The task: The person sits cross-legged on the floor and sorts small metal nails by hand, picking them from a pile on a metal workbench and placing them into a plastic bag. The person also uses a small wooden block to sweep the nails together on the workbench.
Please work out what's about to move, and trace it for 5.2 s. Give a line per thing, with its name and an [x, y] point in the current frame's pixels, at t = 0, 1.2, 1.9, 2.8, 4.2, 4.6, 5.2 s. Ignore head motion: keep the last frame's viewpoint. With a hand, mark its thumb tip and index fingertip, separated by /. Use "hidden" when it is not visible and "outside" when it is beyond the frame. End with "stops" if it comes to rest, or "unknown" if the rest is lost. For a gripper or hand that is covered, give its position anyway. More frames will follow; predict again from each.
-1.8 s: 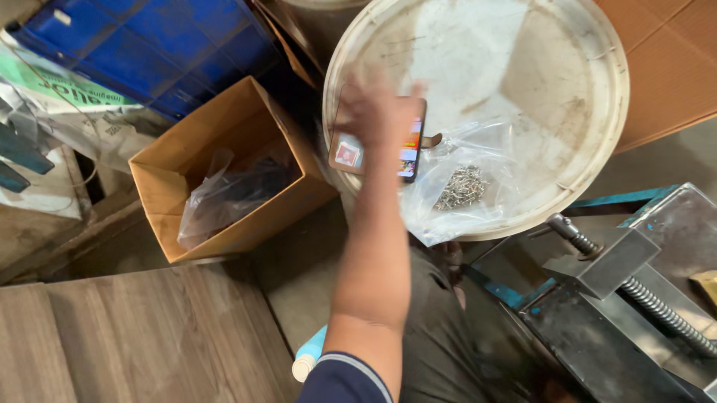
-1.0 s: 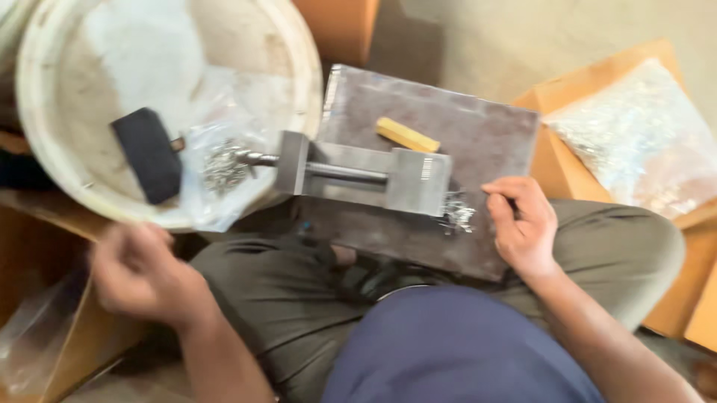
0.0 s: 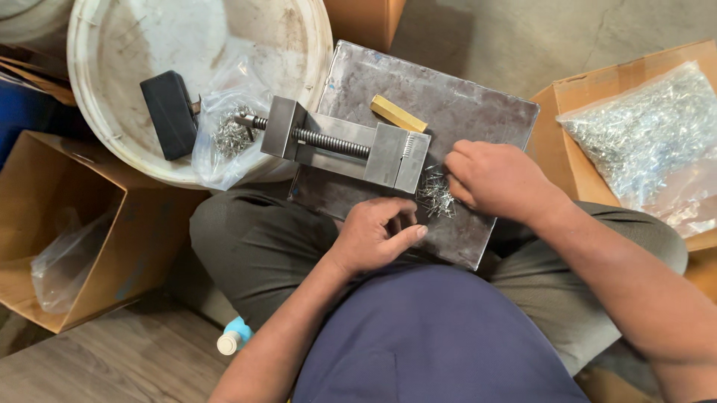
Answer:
small metal nail: hidden hidden [445, 199] [417, 217] [398, 154] stops
left hand: [423, 231]/[415, 212] [423, 229]/[419, 207] [425, 228]/[420, 210] [407, 217]/[415, 233] [387, 214]/[384, 203] stops
right hand: [452, 182]/[461, 174] [445, 199]/[446, 192] [458, 206]/[454, 197] [425, 224]/[426, 216] [404, 153]/[406, 150] [407, 151]/[408, 146] [409, 150]/[412, 147]

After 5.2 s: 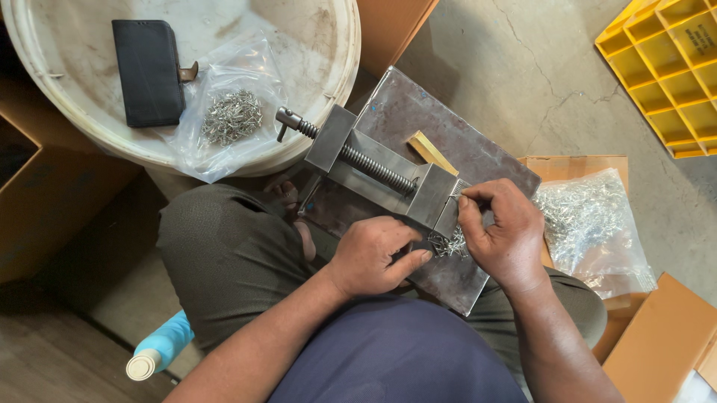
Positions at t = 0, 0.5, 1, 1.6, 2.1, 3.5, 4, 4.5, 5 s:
small metal nail: hidden hidden hidden hidden hidden [449, 257] [458, 247] [456, 196] hidden
left hand: [426, 256]/[418, 241] [427, 257]/[418, 240] [429, 255]/[421, 239] [433, 260]/[426, 245] [449, 272]/[442, 255] [447, 267]/[444, 258] [445, 270]/[442, 248] stops
right hand: [465, 198]/[470, 196] [462, 201]/[465, 196] [471, 207]/[472, 198] [464, 257]/[471, 236] [471, 243]/[473, 235] [455, 258]/[451, 257] [464, 246]/[468, 242] [464, 198]/[468, 192] [492, 211]/[495, 203]

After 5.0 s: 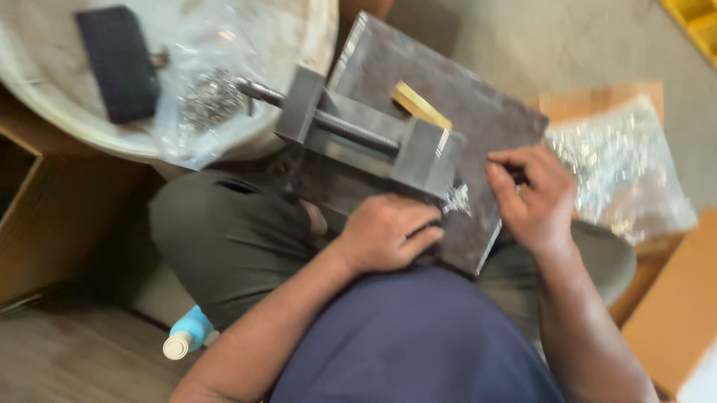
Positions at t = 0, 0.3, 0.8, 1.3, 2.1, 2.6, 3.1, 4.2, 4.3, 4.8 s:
small metal nail: hidden hidden hidden hidden [444, 223] [443, 227] [442, 225] [465, 199] [459, 177] [442, 157]
left hand: [438, 241]/[435, 221] [440, 234]/[435, 217] [443, 235]/[439, 218] [442, 236]/[437, 217] [445, 235]/[438, 224] [440, 235]/[428, 232] stops
right hand: [489, 171]/[492, 161] [484, 193]/[485, 184] [464, 185]/[472, 182] [463, 181]/[464, 169] [449, 220]/[456, 214] [452, 229]/[454, 221] [453, 229]/[450, 224] [472, 204]/[474, 197] [474, 181]/[478, 175] [452, 160]/[456, 155]

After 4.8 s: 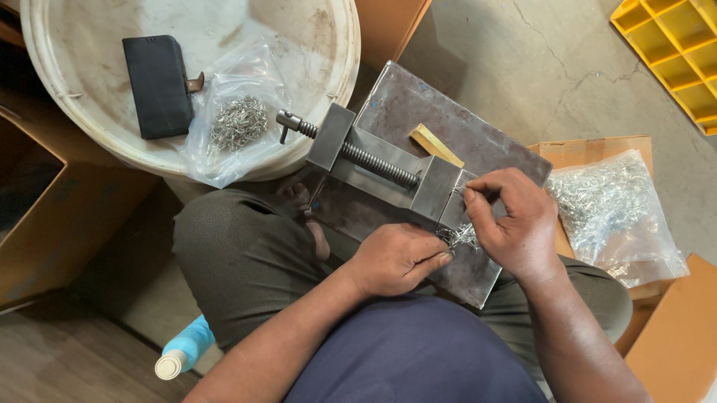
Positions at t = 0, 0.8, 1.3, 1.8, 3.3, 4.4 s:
right hand: [470, 191]/[474, 187] [471, 189]/[474, 185] [467, 189]/[469, 185] [469, 235]/[473, 223] [473, 198]/[475, 193] [487, 253]/[489, 245]

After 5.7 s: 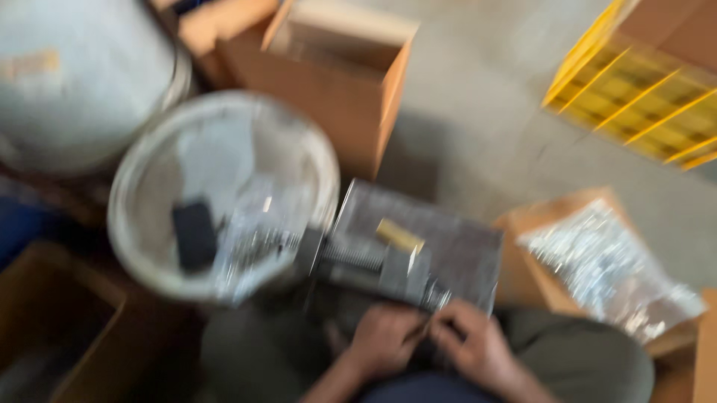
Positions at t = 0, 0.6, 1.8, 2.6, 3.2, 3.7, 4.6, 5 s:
small metal nail: hidden hidden hidden hidden [433, 329] [428, 311] [412, 266] [413, 265]
right hand: [434, 333]/[437, 327] [428, 270]/[430, 265] [456, 310]/[457, 303] [441, 334]/[438, 322] [440, 332]/[441, 330] [436, 311]/[437, 305] [419, 266]/[421, 264] [419, 266]/[421, 264]

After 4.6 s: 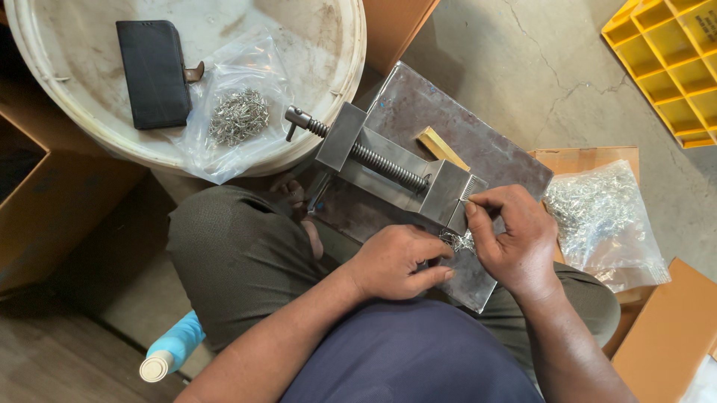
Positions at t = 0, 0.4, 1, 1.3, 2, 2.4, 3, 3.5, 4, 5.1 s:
left hand: [447, 278]/[446, 260] [448, 277]/[446, 260] [454, 274]/[452, 256] [449, 268]/[449, 256] [459, 272]/[458, 261] [445, 279]/[437, 267] [451, 278]/[448, 262] [456, 289]/[451, 278] [461, 283]/[447, 277] [452, 272]/[448, 263]
right hand: [471, 202]/[476, 200] [471, 202]/[476, 200] [463, 217]/[466, 208] [497, 230]/[499, 222] [466, 263]/[468, 254] [421, 254]/[428, 243] [442, 250]/[448, 244] [453, 265]/[455, 261] [460, 260]/[457, 257] [457, 260]/[454, 251]

